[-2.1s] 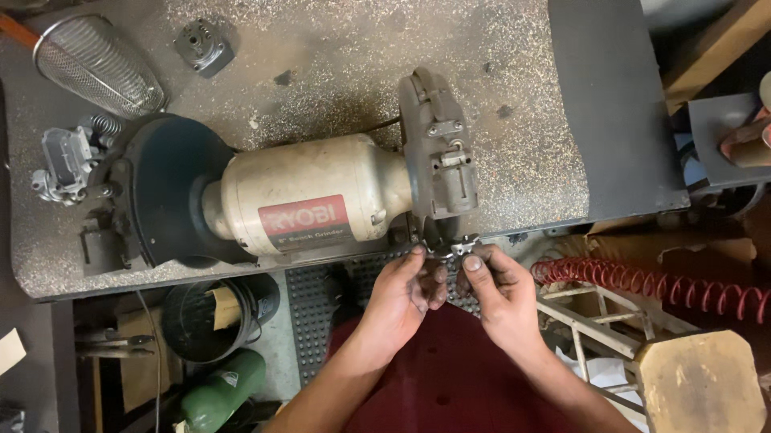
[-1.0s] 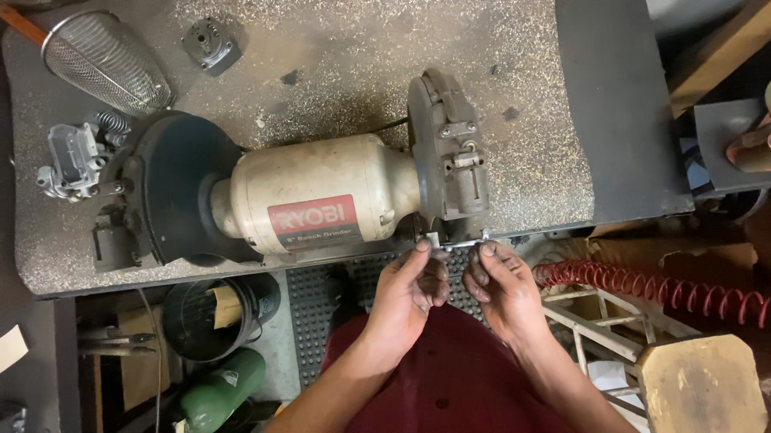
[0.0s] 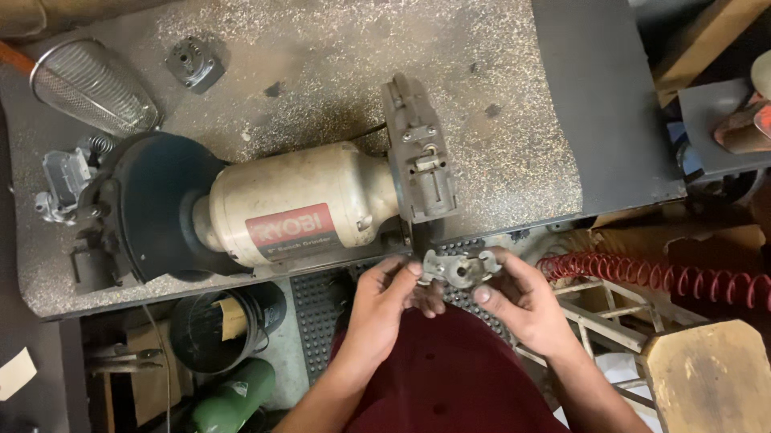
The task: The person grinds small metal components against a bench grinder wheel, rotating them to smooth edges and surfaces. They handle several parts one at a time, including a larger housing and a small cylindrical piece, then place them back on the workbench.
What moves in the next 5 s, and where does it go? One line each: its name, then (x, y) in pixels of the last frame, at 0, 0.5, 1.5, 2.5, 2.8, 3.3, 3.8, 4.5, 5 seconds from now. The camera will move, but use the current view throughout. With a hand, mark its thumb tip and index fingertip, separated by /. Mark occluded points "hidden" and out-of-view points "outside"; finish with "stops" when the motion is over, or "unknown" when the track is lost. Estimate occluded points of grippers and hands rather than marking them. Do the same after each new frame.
small flat metal bracket: (459, 268) (447, 255) (428, 247) (421, 246) (421, 247) (432, 253) (440, 277) (450, 279) (454, 268)
left hand: (419, 266)/(428, 279) (404, 260)/(417, 268) (401, 249)/(410, 255) (393, 248)/(401, 252) (392, 251)/(405, 256) (409, 251)/(412, 252) (412, 293)/(407, 294) (442, 314)/(429, 303) (439, 288)/(433, 284)
right hand: (476, 292)/(470, 269) (463, 269)/(457, 270) (446, 253)/(448, 256) (442, 249)/(443, 254) (445, 250)/(447, 256) (446, 255)/(448, 259) (457, 280)/(456, 274) (457, 288)/(445, 274) (458, 280)/(460, 267)

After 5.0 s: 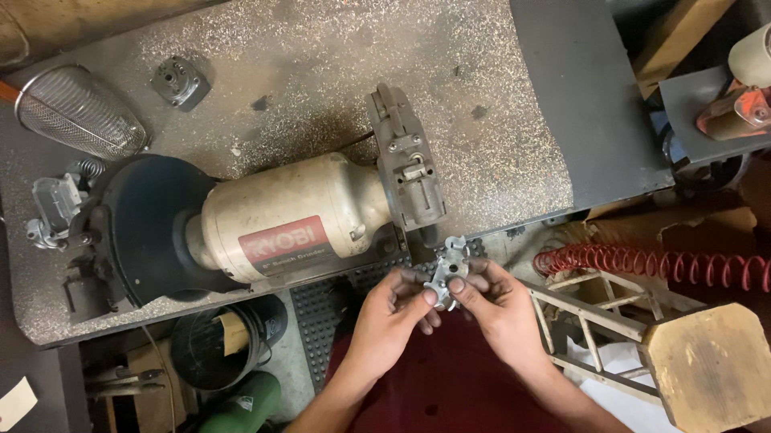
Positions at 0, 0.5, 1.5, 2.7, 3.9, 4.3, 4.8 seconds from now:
small flat metal bracket: (449, 272) (451, 273) (428, 308) (428, 258) (429, 254) (424, 264) (416, 306)
left hand: (435, 293)/(429, 289) (433, 296)/(427, 290) (422, 334)/(430, 295) (423, 266)/(426, 267) (435, 269)/(419, 279) (427, 278)/(415, 288) (429, 334)/(409, 310)
right hand: (454, 284)/(456, 270) (458, 293)/(445, 281) (474, 316)/(457, 291) (451, 253)/(449, 260) (447, 253)/(446, 256) (439, 261)/(436, 264) (436, 287)/(434, 288)

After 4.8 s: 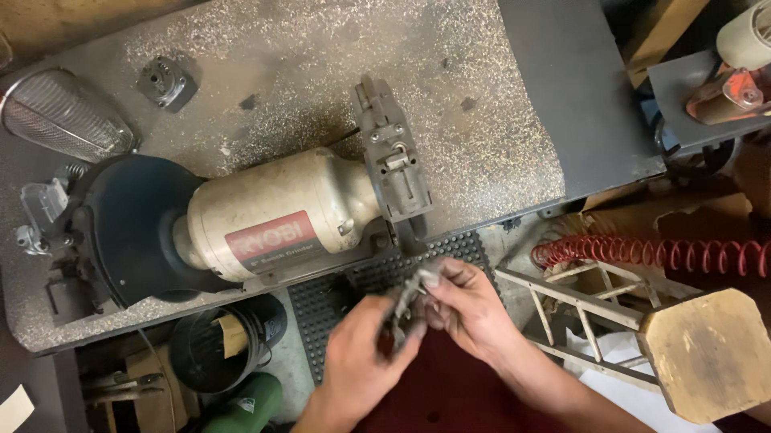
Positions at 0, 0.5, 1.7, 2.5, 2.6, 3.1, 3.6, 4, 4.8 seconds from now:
small flat metal bracket: (407, 303) (431, 301) (422, 245) (420, 242) (422, 242) (426, 242) (430, 269) (426, 261) (426, 247)
left hand: (421, 331)/(401, 307) (433, 339)/(416, 300) (421, 257)/(399, 265) (422, 251)/(400, 265) (421, 250)/(400, 261) (424, 254)/(399, 262) (421, 296)/(397, 263) (422, 278)/(401, 278) (410, 251)/(424, 264)
right hand: (426, 283)/(425, 284) (439, 310)/(427, 303) (437, 240)/(433, 259) (435, 237)/(432, 257) (434, 236)/(431, 255) (439, 234)/(436, 256) (445, 272)/(450, 283) (446, 257)/(444, 276) (446, 238)/(445, 256)

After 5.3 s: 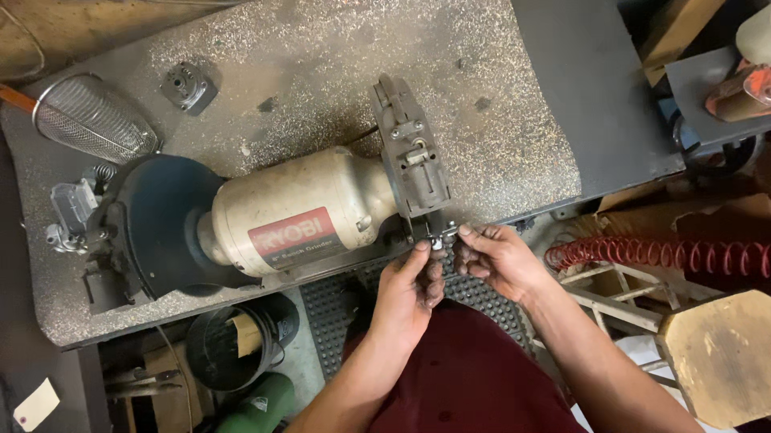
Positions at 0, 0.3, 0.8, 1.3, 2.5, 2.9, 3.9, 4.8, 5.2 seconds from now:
small flat metal bracket: (442, 237) (444, 239) (474, 263) (456, 255) (439, 242) (455, 283) (442, 241) stops
left hand: (428, 243)/(441, 254) (430, 246)/(443, 257) (439, 289)/(431, 312) (422, 266)/(427, 284) (418, 244)/(427, 259) (414, 301)/(414, 318) (419, 249)/(432, 262) (426, 251)/(431, 272) (430, 251)/(439, 266)
right hand: (459, 226)/(462, 247) (461, 226)/(464, 247) (494, 271)/(479, 270) (469, 264)/(455, 257) (457, 234)/(451, 250) (477, 292)/(458, 279) (458, 230)/(453, 247) stops

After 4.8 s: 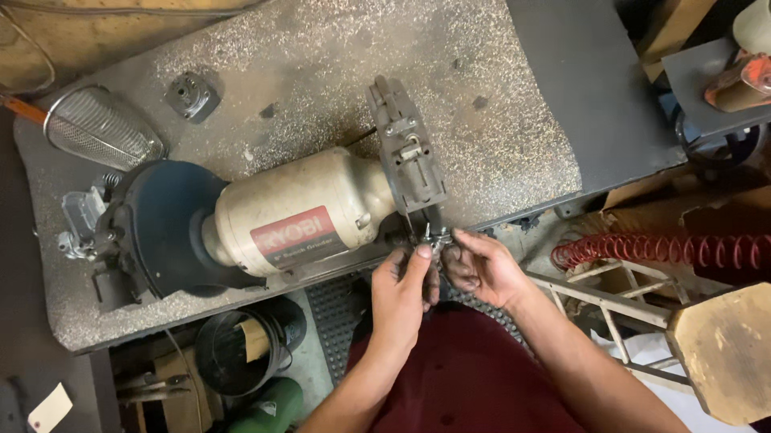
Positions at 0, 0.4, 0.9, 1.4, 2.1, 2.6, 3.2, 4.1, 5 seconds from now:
small flat metal bracket: (435, 239) (441, 240) (441, 234) (451, 240) (447, 257) (461, 268) (450, 266) (451, 234) (405, 273)
left hand: (426, 247)/(432, 267) (431, 247)/(440, 261) (424, 244)/(438, 253) (427, 257)/(444, 269) (419, 276)/(421, 282) (426, 292)/(440, 280) (412, 288)/(418, 282) (419, 236)/(433, 252) (350, 296)/(351, 303)
right hand: (457, 231)/(455, 245) (462, 227)/(459, 243) (462, 217)/(472, 254) (469, 235)/(480, 258) (466, 263)/(458, 251) (481, 272)/(470, 221) (464, 287)/(461, 232) (467, 227)/(461, 219) (417, 302)/(403, 295)

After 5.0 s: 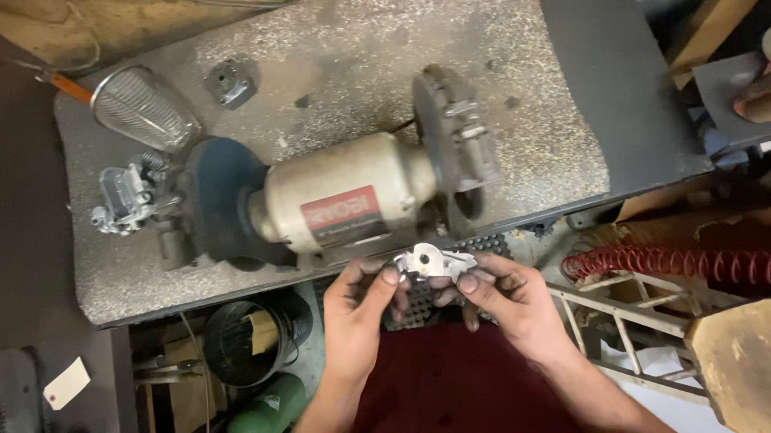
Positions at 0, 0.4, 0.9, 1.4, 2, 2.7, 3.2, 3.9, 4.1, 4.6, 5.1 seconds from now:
small flat metal bracket: (432, 262) (372, 275) (299, 276) (267, 273) (209, 202) (141, 222) (141, 222) (141, 222) (141, 222) hidden hidden
wire mesh strainer with orange handle: (145, 109) (145, 109) (145, 109) (145, 109) (145, 109) (145, 109) (145, 109) (151, 107) (157, 107) (168, 109) (168, 109)
left hand: (393, 272)/(393, 279) (307, 305)/(301, 300) (193, 307)/(184, 302) (154, 300)/(154, 302) (118, 226)/(133, 230) (68, 99)/(73, 94) (164, 202)/(137, 166) (121, 96)/(129, 96) (128, 99)/(134, 97) (239, 139)/(242, 127) (217, 165)/(224, 158)
right hand: (460, 280)/(444, 275) (365, 286)/(357, 286) (252, 289)/(255, 271) (205, 287)/(208, 251) (194, 252)/(205, 222) (223, 269)/(221, 259) (200, 270)/(199, 265) (247, 284)/(246, 275) (244, 281)/(241, 274) (233, 283)/(235, 277) (239, 281)/(240, 272)

